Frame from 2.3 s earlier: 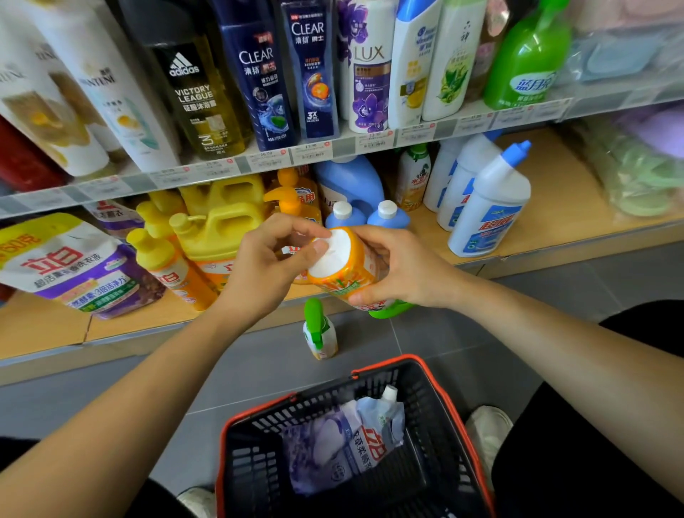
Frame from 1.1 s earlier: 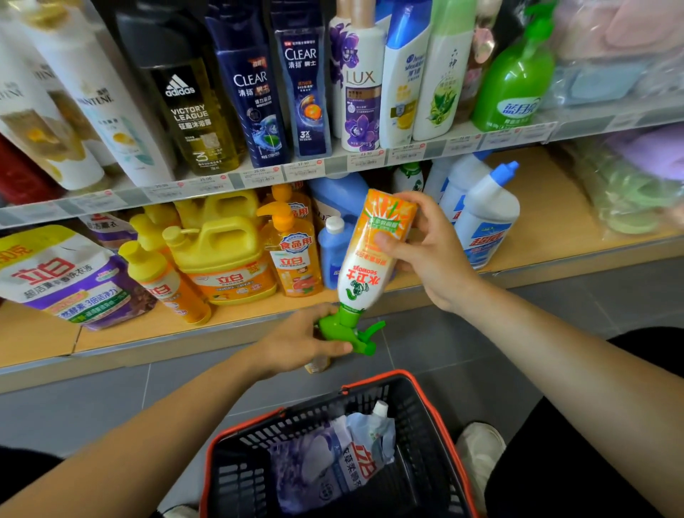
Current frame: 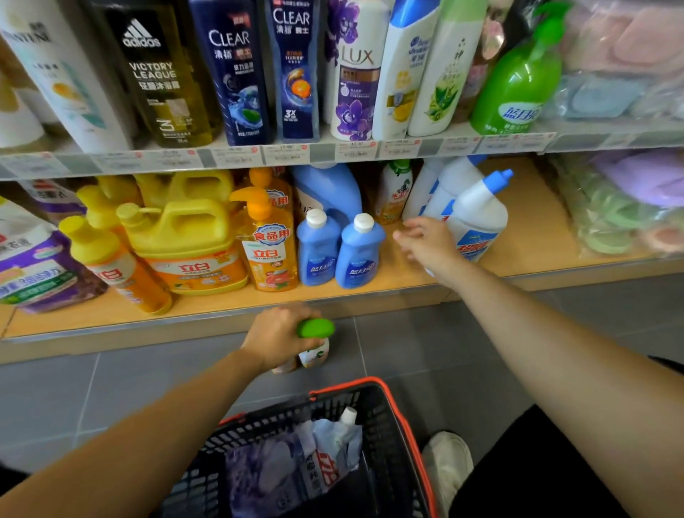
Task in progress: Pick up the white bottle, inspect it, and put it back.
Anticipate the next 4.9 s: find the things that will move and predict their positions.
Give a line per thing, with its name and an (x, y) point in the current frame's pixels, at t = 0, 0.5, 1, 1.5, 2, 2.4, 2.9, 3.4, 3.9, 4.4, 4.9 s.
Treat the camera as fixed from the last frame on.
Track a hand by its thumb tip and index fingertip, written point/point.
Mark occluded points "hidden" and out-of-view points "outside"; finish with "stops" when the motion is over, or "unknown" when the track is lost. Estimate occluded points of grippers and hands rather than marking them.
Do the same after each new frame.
white and orange spray bottle with green trigger: (285, 356) (292, 343) (293, 345) (289, 349) (267, 384) stops
white and orange spray bottle with green trigger: (394, 190) (386, 186) (380, 194) (381, 210) (383, 292) hidden hidden hidden hidden hidden hidden
left hand: (321, 341)/(321, 317) (312, 324)/(307, 300) (312, 326)/(308, 302) (313, 326)/(308, 303) (314, 308)/(313, 305) (316, 265)/(318, 263) (288, 323)/(289, 313) (280, 273)/(295, 285) (291, 274)/(303, 274) (285, 281)/(304, 276) (283, 276)/(301, 262)
right hand: (393, 233)/(403, 224) (378, 191)/(398, 170) (373, 197)/(403, 182) (375, 213)/(401, 199) (395, 268)/(421, 243) (366, 350)/(358, 286) (302, 340)/(299, 299) (323, 315)/(320, 273) (330, 303)/(326, 268) (335, 303)/(329, 266) (337, 294)/(336, 262)

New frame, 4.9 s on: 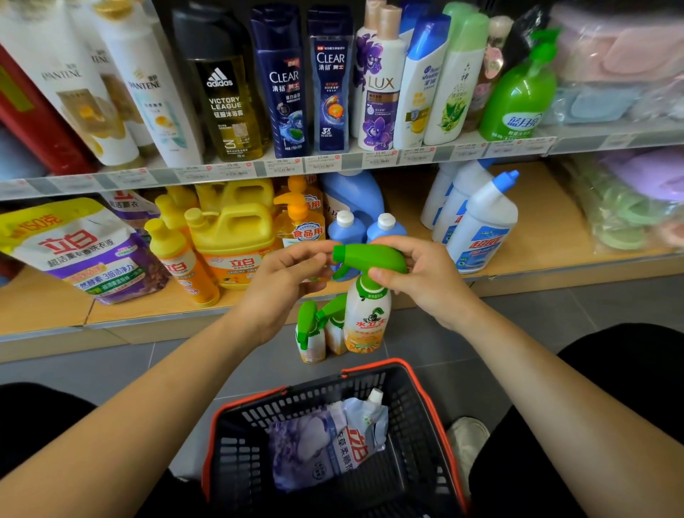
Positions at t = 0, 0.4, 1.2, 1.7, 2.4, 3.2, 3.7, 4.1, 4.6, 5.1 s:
white and orange spray bottle with green trigger: (368, 307) (369, 299) (390, 302) (386, 297) (343, 245) (362, 305) (359, 294) (349, 288) (366, 296) (351, 289)
left hand: (323, 259)/(338, 249) (368, 329)/(362, 287) (376, 311)/(386, 294) (386, 303)/(386, 293) (340, 260)/(351, 262) (368, 340)/(366, 277) (364, 317)/(350, 261) (357, 310)/(339, 256) (368, 324)/(355, 267) (361, 303)/(340, 255)
right hand: (368, 272)/(367, 246) (405, 226)/(396, 222) (396, 228)/(375, 230) (383, 235)/(383, 240) (367, 316)/(366, 276) (367, 290)/(364, 265) (376, 276)/(362, 242) (374, 288)/(354, 264) (375, 278)/(379, 259) (397, 276)/(380, 246)

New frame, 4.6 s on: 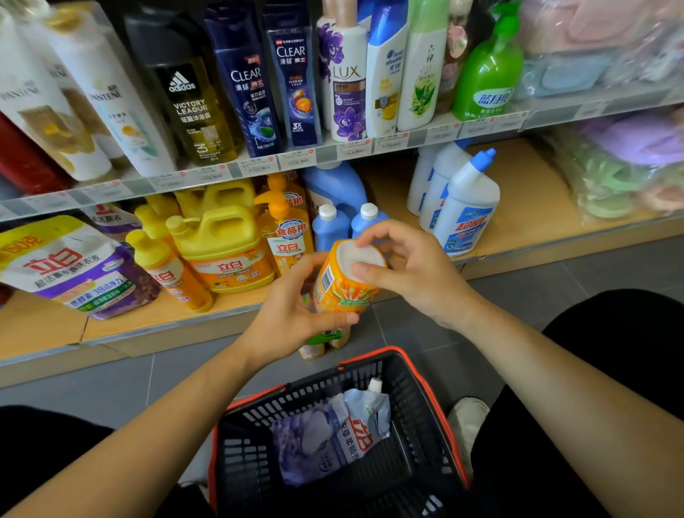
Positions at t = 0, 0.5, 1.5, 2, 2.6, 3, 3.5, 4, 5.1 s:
white and orange spray bottle with green trigger: (342, 286) (329, 281) (378, 302) (392, 300) (371, 323) (365, 334) stops
white cleaner bottle with angled blue cap: (466, 210) (466, 210) (466, 210) (466, 210) (466, 210) (464, 207) (451, 218) (361, 286) (333, 294)
left hand: (354, 315)/(337, 259) (344, 294)/(321, 249) (308, 292)/(309, 286) (331, 338)/(328, 297) (328, 344)/(327, 298) (333, 325)/(334, 302) (367, 273)/(370, 267) (370, 302)/(357, 256) (338, 315)/(341, 276)
right hand: (354, 268)/(357, 249) (380, 264)/(360, 237) (380, 260)/(366, 257) (388, 270)/(394, 275) (377, 306)/(372, 285) (455, 182)/(487, 171) (445, 180)/(450, 178) (381, 189)/(378, 198) (363, 207)/(358, 209)

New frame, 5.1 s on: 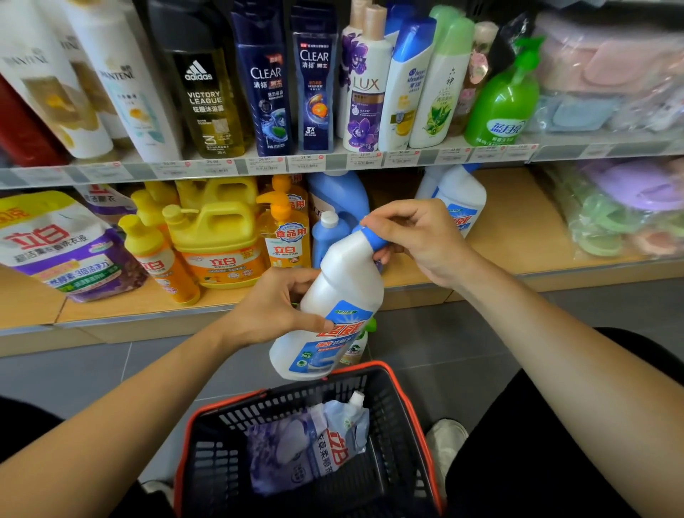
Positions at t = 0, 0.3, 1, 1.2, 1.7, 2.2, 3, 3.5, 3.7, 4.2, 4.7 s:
white cleaner bottle with angled blue cap: (331, 308) (328, 297) (316, 257) (314, 258) (293, 296) (326, 321) (347, 372) (346, 356) (343, 347) (355, 346) (369, 294)
left hand: (331, 326)/(338, 287) (327, 312)/(334, 273) (289, 251)/(292, 241) (310, 289)/(304, 268) (276, 317)/(297, 305) (259, 310)/(298, 345) (315, 355)/(346, 328) (295, 330)/(289, 324) (278, 313)/(286, 303) (321, 347)/(339, 327) (333, 381)/(331, 337)
right hand: (369, 220)/(363, 221) (368, 239)/(361, 200) (328, 290)/(325, 260) (322, 284)/(322, 265) (349, 335)/(331, 278) (331, 355)/(346, 273) (330, 375)/(327, 317) (339, 368)/(336, 304) (342, 365)/(339, 298) (344, 358)/(346, 294) (409, 271)/(409, 243)

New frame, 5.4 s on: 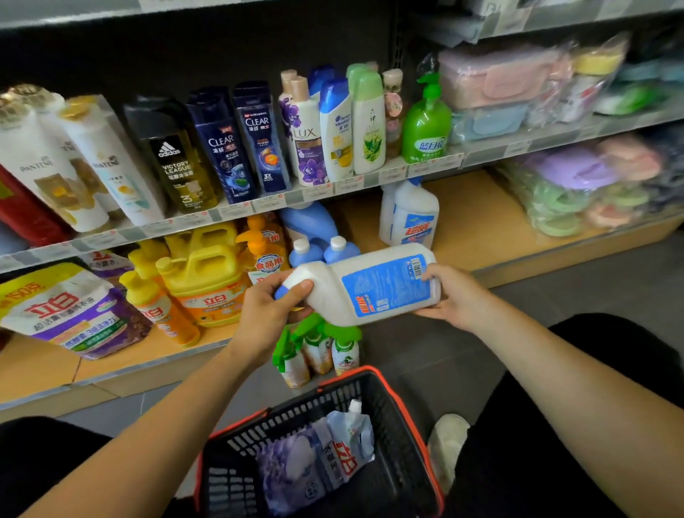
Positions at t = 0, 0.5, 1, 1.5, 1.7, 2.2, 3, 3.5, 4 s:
white cleaner bottle with angled blue cap: (369, 285) (383, 323) (385, 334) (384, 342) stops
white cleaner bottle with angled blue cap: (414, 217) (414, 217) (416, 223) (416, 235) (401, 234) (328, 299) (321, 311) (319, 325) (318, 323)
left hand: (307, 282)/(308, 275) (385, 301)/(375, 288) (396, 318)/(395, 302) (383, 310)/(381, 295) (377, 292)/(361, 256) (334, 334)/(318, 294) (313, 350)/(298, 303) (320, 356)/(314, 317) (318, 351)/(316, 315)
right hand: (419, 283)/(415, 272) (424, 233)/(435, 213) (414, 228)/(429, 204) (416, 243)/(419, 221) (406, 244)/(405, 218) (359, 274)/(354, 241) (358, 251)/(357, 269) (357, 249)/(346, 244) (373, 232)/(358, 247)

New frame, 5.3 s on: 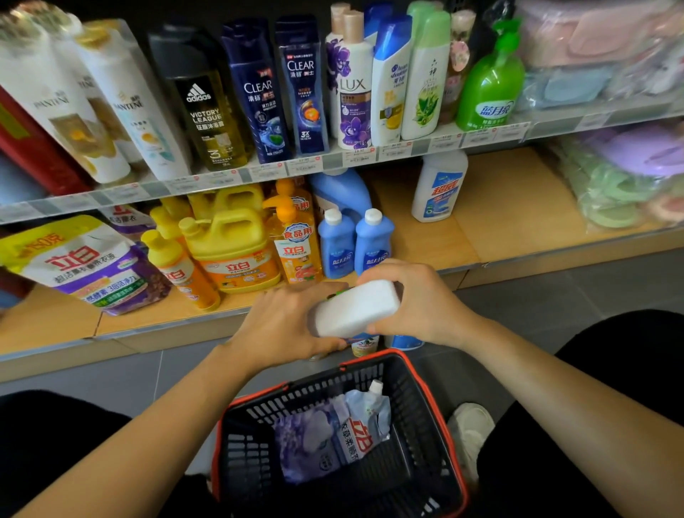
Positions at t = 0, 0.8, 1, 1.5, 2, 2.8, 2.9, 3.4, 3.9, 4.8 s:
white cleaner bottle with angled blue cap: (356, 312) (346, 291) (337, 286) (352, 290) (345, 279) (331, 251) (324, 245) (350, 235) (468, 231) (460, 306)
left hand: (343, 343)/(344, 279) (351, 321)/(340, 268) (343, 312)/(329, 261) (354, 320)/(344, 264) (347, 298)/(332, 252) (323, 257)/(313, 230) (312, 249)/(308, 227) (326, 253)/(333, 256) (356, 306)/(355, 301) (379, 250)/(378, 222)
right hand: (367, 329)/(357, 282) (365, 295)/(355, 250) (368, 291)/(362, 253) (368, 267)/(379, 251) (389, 245)/(380, 226) (368, 320)/(363, 297) (370, 312)/(368, 290) (415, 253)/(418, 221) (495, 219)/(489, 175) (445, 268)/(447, 265)

